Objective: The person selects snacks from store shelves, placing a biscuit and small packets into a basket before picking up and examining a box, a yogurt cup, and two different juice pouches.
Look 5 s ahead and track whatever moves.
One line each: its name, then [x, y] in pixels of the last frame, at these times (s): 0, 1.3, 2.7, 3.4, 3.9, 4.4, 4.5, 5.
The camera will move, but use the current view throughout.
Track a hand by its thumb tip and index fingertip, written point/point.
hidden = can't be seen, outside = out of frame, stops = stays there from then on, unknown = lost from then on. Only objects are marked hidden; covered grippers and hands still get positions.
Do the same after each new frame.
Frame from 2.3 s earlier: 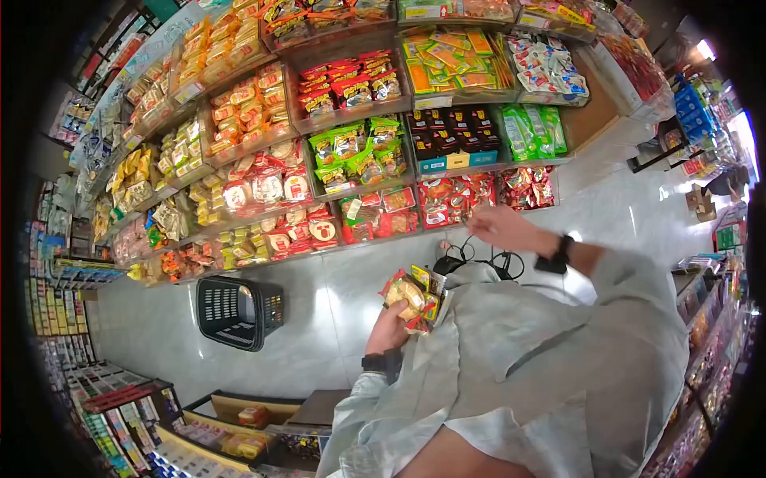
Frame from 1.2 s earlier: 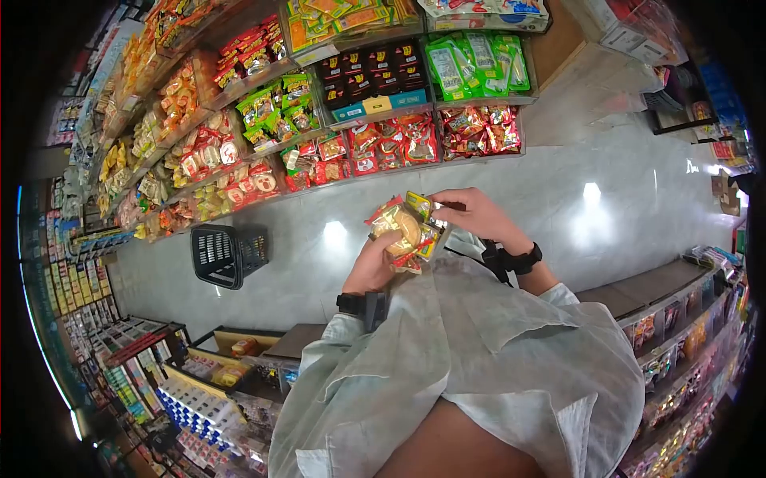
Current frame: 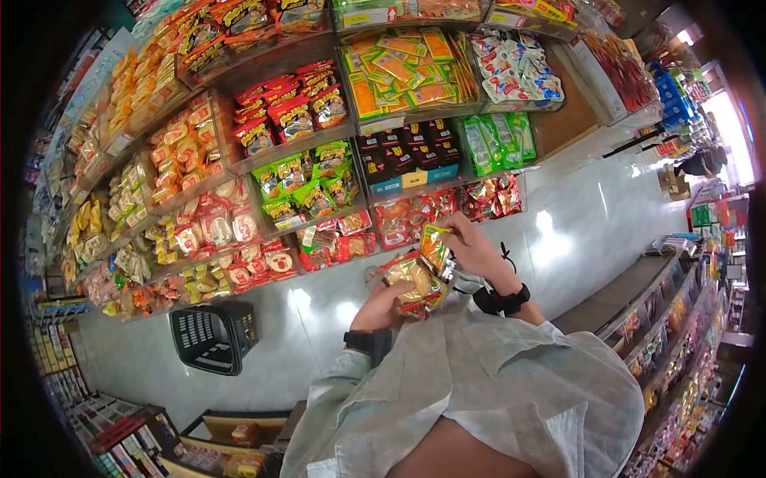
round rice cracker in red wrapper: [409, 281] [379, 239] [384, 248] [401, 244] [392, 243] [374, 278] [371, 281] [374, 266]
small dark brown snack packet: hidden [398, 215] [428, 231] [424, 143] hidden hidden hidden hidden
small dark brown snack packet: hidden hidden [403, 227] [411, 224] [406, 223] [403, 252] [407, 252] [407, 216]
left hand: [412, 283]/[418, 266] [380, 238]/[382, 225] [378, 248]/[390, 235] [398, 245]/[400, 235] [388, 247]/[392, 235] [370, 280]/[383, 264] [369, 285]/[383, 268] [372, 268]/[379, 253]
right hand: [442, 234]/[444, 228] [418, 143]/[408, 138] [432, 221]/[423, 210] [421, 169]/[420, 148] [423, 186]/[417, 180] [411, 251]/[407, 238] [416, 251]/[412, 240] [424, 220]/[417, 214]

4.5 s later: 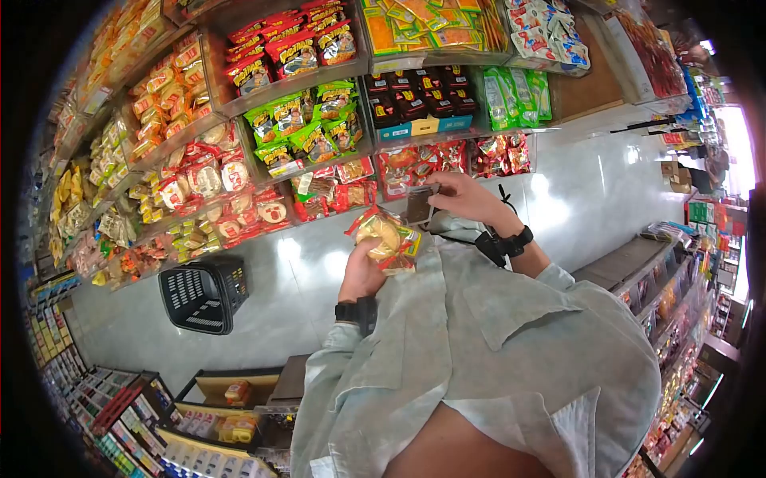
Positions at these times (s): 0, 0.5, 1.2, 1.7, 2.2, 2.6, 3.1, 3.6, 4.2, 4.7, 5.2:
round rice cracker in red wrapper: [378, 235] [382, 219] [389, 227] [383, 216] [393, 228] [408, 212] [422, 200] [423, 204] [381, 226] [364, 233] [349, 233]
small dark brown snack packet: [419, 204] [420, 165] [385, 109] stops
small dark brown snack packet: hidden hidden hidden hidden [413, 206] [427, 170] [438, 110] [431, 101] hidden hidden hidden
orange and green flat snack packet: [409, 241] [411, 222] [418, 219] [415, 211] [424, 234] [438, 219] [451, 201] [451, 204] [406, 215] [393, 206] [426, 99]
left hand: [376, 239]/[390, 220] [380, 221]/[387, 204] [390, 230]/[391, 213] [382, 219]/[387, 200] [392, 231]/[404, 213] [412, 213]/[418, 197] [424, 201]/[424, 189] [425, 205]/[424, 192] [378, 229]/[386, 208] [360, 235]/[374, 221] [344, 232]/[355, 219]
right hand: [431, 204]/[426, 192] [440, 171]/[433, 163] [397, 128]/[394, 112] [418, 161]/[402, 150] [421, 209]/[419, 204] [444, 163]/[441, 158] [449, 93]/[440, 88] [428, 124]/[420, 103] [413, 220]/[399, 199] [407, 216]/[405, 198] [444, 114]/[438, 108]

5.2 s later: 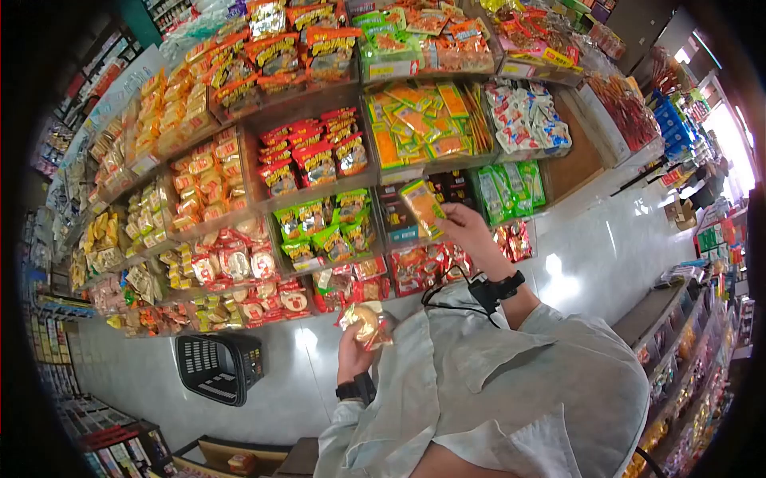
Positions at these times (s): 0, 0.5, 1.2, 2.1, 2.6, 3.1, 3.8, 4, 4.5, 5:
round rice cracker in red wrapper: [363, 323] [387, 302] [393, 309] [386, 314] [458, 304] [445, 305] [339, 412] [323, 420] [247, 385] [211, 272]
small red and clear snack packet: [383, 331] [409, 309] [418, 290] hidden hidden hidden hidden hidden hidden hidden
left hand: [358, 322]/[368, 311] [383, 300]/[391, 291] [391, 307]/[397, 298] [386, 313]/[382, 300] [464, 304]/[456, 292] [442, 320]/[436, 315] [324, 424]/[336, 405] [311, 432]/[317, 415] [257, 400]/[258, 395] [209, 298]/[206, 286]
right hand: [439, 220]/[434, 214] [455, 184]/[452, 178] [428, 294]/[419, 283] [447, 290]/[434, 286] [469, 294]/[456, 292] [454, 300]/[448, 291] [351, 411]/[342, 402] [331, 420]/[328, 412] [253, 382]/[253, 375] [222, 272]/[225, 265]

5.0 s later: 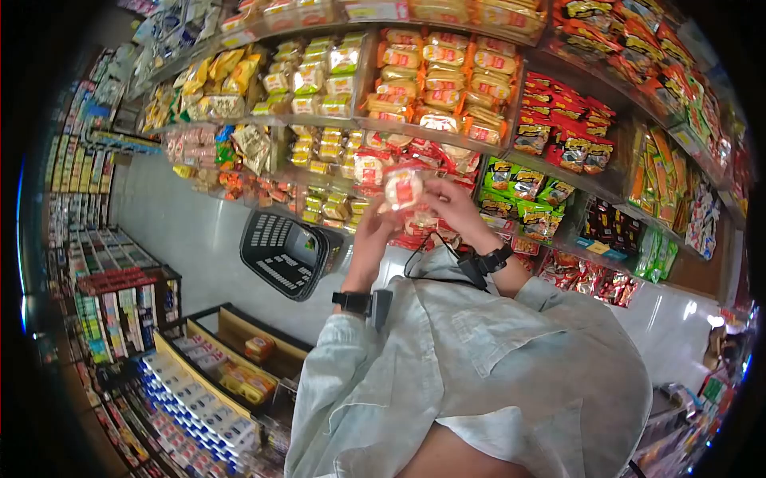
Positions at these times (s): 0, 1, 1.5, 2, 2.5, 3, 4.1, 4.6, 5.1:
left hand: [392, 221]/[384, 199] [291, 466]/[243, 468] [225, 466]/[239, 475] outside [177, 435]/[183, 442] [165, 326]/[163, 324] [268, 299]/[265, 294] stops
right hand: [423, 197]/[422, 185] [395, 216]/[394, 214] [348, 270]/[348, 264] [299, 326]/[300, 318] [258, 289]/[260, 285] [232, 255]/[236, 253] [290, 249]/[295, 245] [326, 256]/[329, 242] [329, 251]/[328, 243]

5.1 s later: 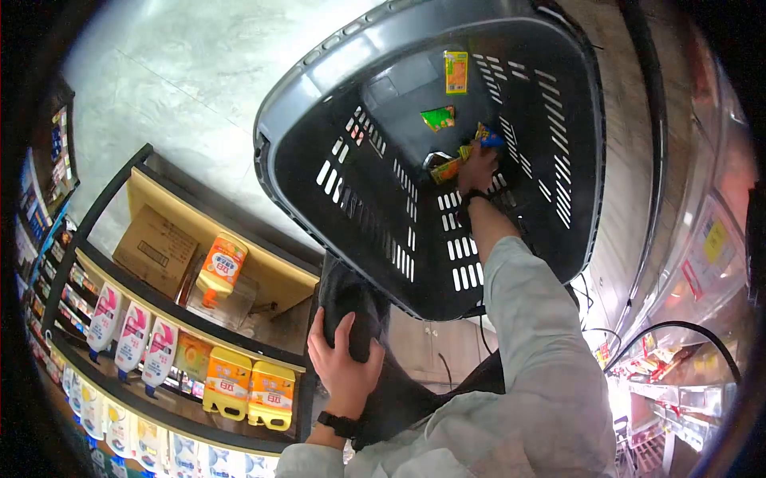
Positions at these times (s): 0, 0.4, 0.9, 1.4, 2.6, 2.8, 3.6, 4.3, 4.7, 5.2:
green snack bag bunched with small packets: [468, 149] [462, 159] [437, 146] [425, 153] [432, 169] [433, 174] [437, 181] [446, 182] [560, 374] hidden
right hand: [469, 157]/[476, 138] [471, 165]/[474, 149] [440, 163]/[460, 148] [428, 178]/[430, 132] [421, 183]/[454, 156] [422, 185]/[453, 157] [430, 188]/[448, 170] [439, 198]/[448, 181] [533, 406]/[559, 353] unknown

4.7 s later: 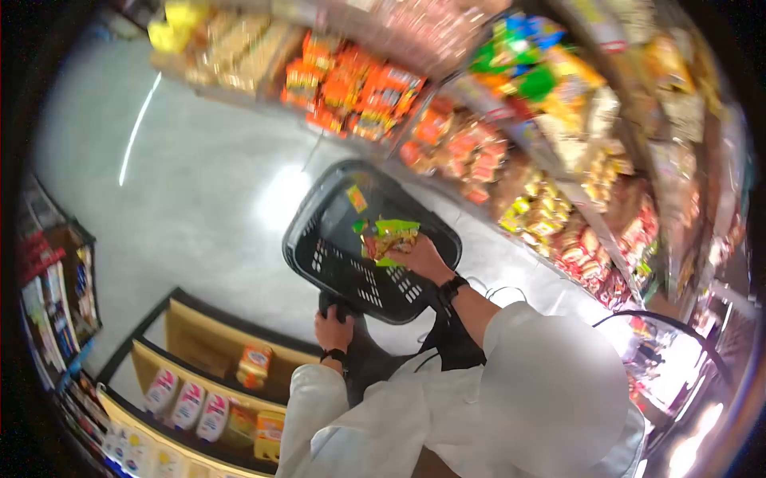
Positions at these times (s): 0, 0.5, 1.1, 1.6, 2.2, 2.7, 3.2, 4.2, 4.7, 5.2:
green snack bag bunched with small packets: [390, 240] [593, 302] hidden [594, 476] [586, 432] [613, 408] [629, 381] [645, 337] [647, 348] [643, 337]
left hand: [348, 317]/[335, 310] [365, 332]/[362, 322] [529, 410]/[528, 402] [523, 461]/[530, 445] [571, 445]/[583, 414] [599, 423]/[616, 396] [616, 397]/[628, 365] [647, 352]/[641, 321] [646, 355]/[645, 334] [646, 355]/[643, 328]
right hand: [388, 255]/[391, 239] [581, 325]/[585, 296] unknown

